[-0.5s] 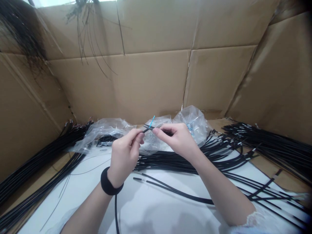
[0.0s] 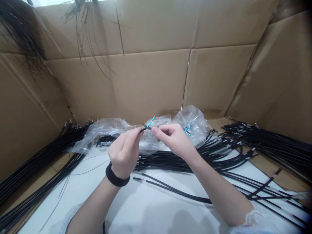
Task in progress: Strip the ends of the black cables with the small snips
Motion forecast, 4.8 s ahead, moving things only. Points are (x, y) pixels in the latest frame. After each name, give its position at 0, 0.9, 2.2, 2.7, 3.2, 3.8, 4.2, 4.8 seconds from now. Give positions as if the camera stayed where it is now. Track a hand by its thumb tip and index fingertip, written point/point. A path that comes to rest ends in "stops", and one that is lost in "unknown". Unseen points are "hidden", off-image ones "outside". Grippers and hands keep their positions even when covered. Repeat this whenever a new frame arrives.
small black snips: (154, 129) (178, 114) (199, 104) (189, 122) (185, 111) (208, 101) (252, 100) (149, 151)
black cable: (142, 131) (137, 145) (155, 169) (144, 155) (116, 181) (133, 179) (156, 116) (92, 109)
blue foil scrap: (152, 121) (155, 123) (187, 109) hidden hidden hidden hidden hidden
left hand: (140, 137)/(142, 130) (147, 139)/(145, 139) (158, 151)/(160, 165) (153, 140)/(152, 141) (141, 129)/(144, 123) (147, 154)/(147, 160) (142, 133)/(142, 135) (99, 120)/(99, 117)
right hand: (151, 131)/(161, 142) (163, 121)/(161, 122) (185, 113)/(184, 116) (188, 127)/(191, 128) (177, 110)/(172, 121) (194, 101)/(190, 105) (239, 94)/(231, 94) (139, 158)/(133, 158)

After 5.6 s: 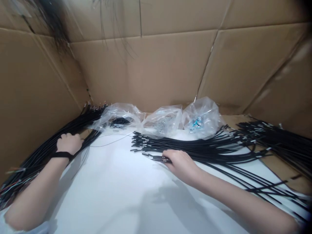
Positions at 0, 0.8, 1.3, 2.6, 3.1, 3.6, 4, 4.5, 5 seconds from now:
small black snips: (162, 159) (182, 153) (168, 170) (186, 120) (181, 115) (176, 119) (171, 122) (166, 128) (169, 125)
black cable: (202, 180) (202, 180) (216, 186) (187, 177) (180, 190) (180, 192) (181, 179) (186, 166) (186, 166)
right hand: (164, 161)/(165, 162) (178, 156)/(177, 154) (173, 171)/(169, 167) (168, 126)/(170, 128) (167, 126)/(168, 127) (167, 130)/(169, 131) (158, 130)/(158, 133) (154, 133)/(158, 144) (156, 130)/(156, 128)

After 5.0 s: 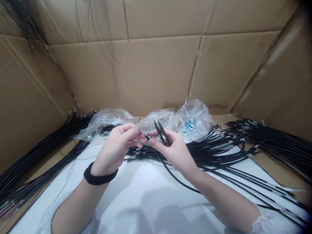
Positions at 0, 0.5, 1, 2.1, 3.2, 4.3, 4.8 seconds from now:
small black snips: (162, 134) (167, 128) (170, 126) (169, 125) (169, 128) (163, 130) (165, 128)
black cable: (183, 184) (186, 190) (187, 196) (189, 187) (184, 200) (182, 197) (180, 200)
left hand: (143, 131)/(141, 136) (153, 136)/(152, 142) (155, 135)/(151, 132) (152, 138)/(153, 139) (155, 138)/(153, 141) (149, 142)/(147, 147) (149, 142)/(149, 146)
right hand: (147, 141)/(148, 137) (151, 133)/(152, 136) (155, 130)/(158, 137) (159, 126)/(163, 133) (157, 132)/(163, 140) (152, 133)/(161, 144) (154, 133)/(161, 143)

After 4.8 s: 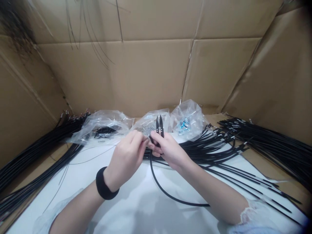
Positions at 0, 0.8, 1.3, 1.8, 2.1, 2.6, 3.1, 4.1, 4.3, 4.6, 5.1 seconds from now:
small black snips: (160, 128) (161, 130) (158, 134) (155, 138) (157, 137) (156, 139) (157, 135) (164, 130) (165, 132) (163, 136) (160, 136)
black cable: (175, 199) (162, 163) (164, 165) (160, 164) (150, 155) (149, 155) (150, 150) (163, 162) (170, 172) (147, 142) (148, 140)
left hand: (144, 142)/(144, 146) (145, 144)/(142, 151) (148, 147)/(141, 154) (146, 150)/(140, 156) (147, 148)/(140, 156) (148, 153)/(138, 158) (148, 145)/(139, 153) (138, 147)/(141, 140) (137, 145)/(140, 140) (138, 144)/(137, 145) (138, 142)/(136, 148)
right hand: (149, 133)/(156, 143) (146, 138)/(149, 145) (148, 150)/(153, 150) (149, 152)/(153, 148) (147, 150)/(152, 149) (148, 153)/(153, 151) (147, 149)/(151, 147) (146, 141)/(145, 139) (144, 143)/(144, 140) (142, 144)/(143, 143) (143, 142)/(143, 140)

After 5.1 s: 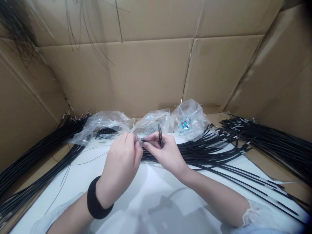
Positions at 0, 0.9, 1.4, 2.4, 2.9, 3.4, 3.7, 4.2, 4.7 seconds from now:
small black snips: (160, 136) (156, 134) (153, 135) (157, 133) (158, 133) (159, 131) (154, 135) (156, 133) (157, 132)
black cable: (148, 141) (176, 190) (176, 198) (178, 190) (176, 190) (169, 170) (174, 177) (175, 187) (174, 183)
left hand: (138, 143)/(136, 149) (139, 140)/(141, 137) (141, 142)/(139, 131) (144, 143)/(145, 142) (141, 141)/(143, 139) (144, 136)/(140, 136) (144, 140)/(142, 142) (148, 140)/(145, 148) (147, 139)/(145, 144)
right hand: (143, 144)/(143, 141) (146, 140)/(145, 136) (146, 145)/(145, 140) (148, 141)/(148, 138) (146, 135)/(149, 140) (147, 135)/(149, 138) (146, 137)/(150, 140) (148, 135)/(151, 138) (148, 134)/(151, 139)

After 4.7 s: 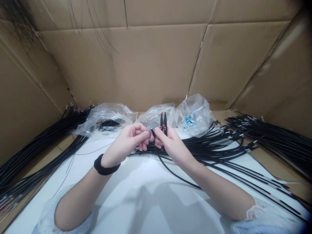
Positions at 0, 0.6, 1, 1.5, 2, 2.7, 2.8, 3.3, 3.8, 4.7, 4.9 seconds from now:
small black snips: (163, 126) (162, 128) (165, 125) (163, 127) (167, 127) (169, 128) (169, 126) (178, 116) (185, 110) (177, 126) (175, 126)
black cable: (179, 177) (169, 162) (181, 175) (181, 180) (182, 184) (184, 184) (184, 186) (191, 187) (187, 183) (185, 177) (185, 175)
left hand: (153, 133)/(150, 138) (145, 127)/(145, 128) (151, 131)/(149, 131) (152, 136)/(148, 141) (146, 131)/(145, 134) (148, 132)/(145, 136) (151, 132)/(150, 136) (170, 133)/(168, 140) (163, 125)/(169, 129) (167, 133)/(169, 134) (167, 133)/(169, 133)
right hand: (154, 127)/(157, 133) (151, 131)/(152, 138) (153, 130)/(154, 138) (151, 133)/(155, 139) (156, 126)/(160, 134) (158, 127)/(163, 134) (160, 124)/(166, 133) (169, 116)/(170, 124) (178, 110)/(176, 123) (171, 130)/(180, 138) (174, 130)/(173, 137)

